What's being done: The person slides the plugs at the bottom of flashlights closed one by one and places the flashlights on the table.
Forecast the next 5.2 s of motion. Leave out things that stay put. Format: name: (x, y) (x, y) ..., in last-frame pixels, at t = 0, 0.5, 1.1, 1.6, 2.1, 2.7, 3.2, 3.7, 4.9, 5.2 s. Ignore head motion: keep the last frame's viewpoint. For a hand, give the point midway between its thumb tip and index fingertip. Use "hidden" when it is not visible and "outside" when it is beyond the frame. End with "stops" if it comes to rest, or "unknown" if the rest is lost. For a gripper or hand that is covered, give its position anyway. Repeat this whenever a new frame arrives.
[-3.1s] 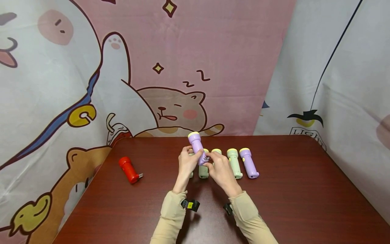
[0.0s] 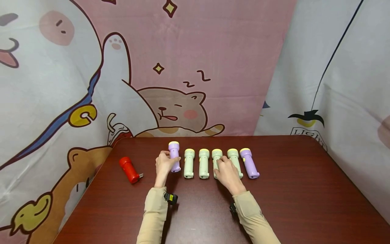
purple flashlight with yellow rim: (175, 156) (173, 163) stops
red flashlight: (129, 170) (129, 170) (129, 170) (129, 170) (129, 170) (130, 170) (132, 168) (144, 161) (179, 149) (185, 148)
left hand: (176, 156) (175, 164) (175, 164) (167, 160) (130, 161) (130, 171) (134, 170) (146, 163) (181, 148) (187, 147)
right hand: (218, 168) (219, 169) (219, 169) (219, 169) (219, 169) (218, 169) (218, 168) (218, 169) (207, 163) (204, 161)

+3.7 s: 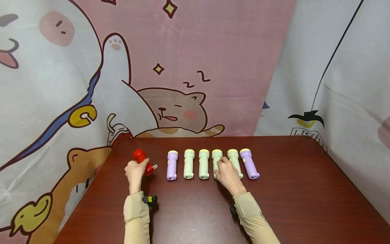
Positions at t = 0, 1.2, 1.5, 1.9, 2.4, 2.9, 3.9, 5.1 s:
red flashlight: (144, 162) (179, 149) (185, 149) (192, 148) (194, 149) stops
left hand: (146, 164) (181, 149) (187, 148) (194, 148) (196, 148) (197, 150) stops
right hand: (218, 169) (207, 163) (204, 161) (203, 160) (204, 160) (204, 160) (205, 161) (204, 164)

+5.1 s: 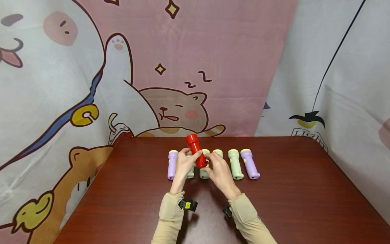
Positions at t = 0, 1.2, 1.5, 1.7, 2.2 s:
red flashlight: (196, 150) (164, 158) (159, 161) (160, 163) (159, 165)
left hand: (199, 151) (165, 158) (160, 161) (161, 164) (161, 165)
right hand: (205, 164) (219, 165) (221, 168) (220, 171) (220, 171)

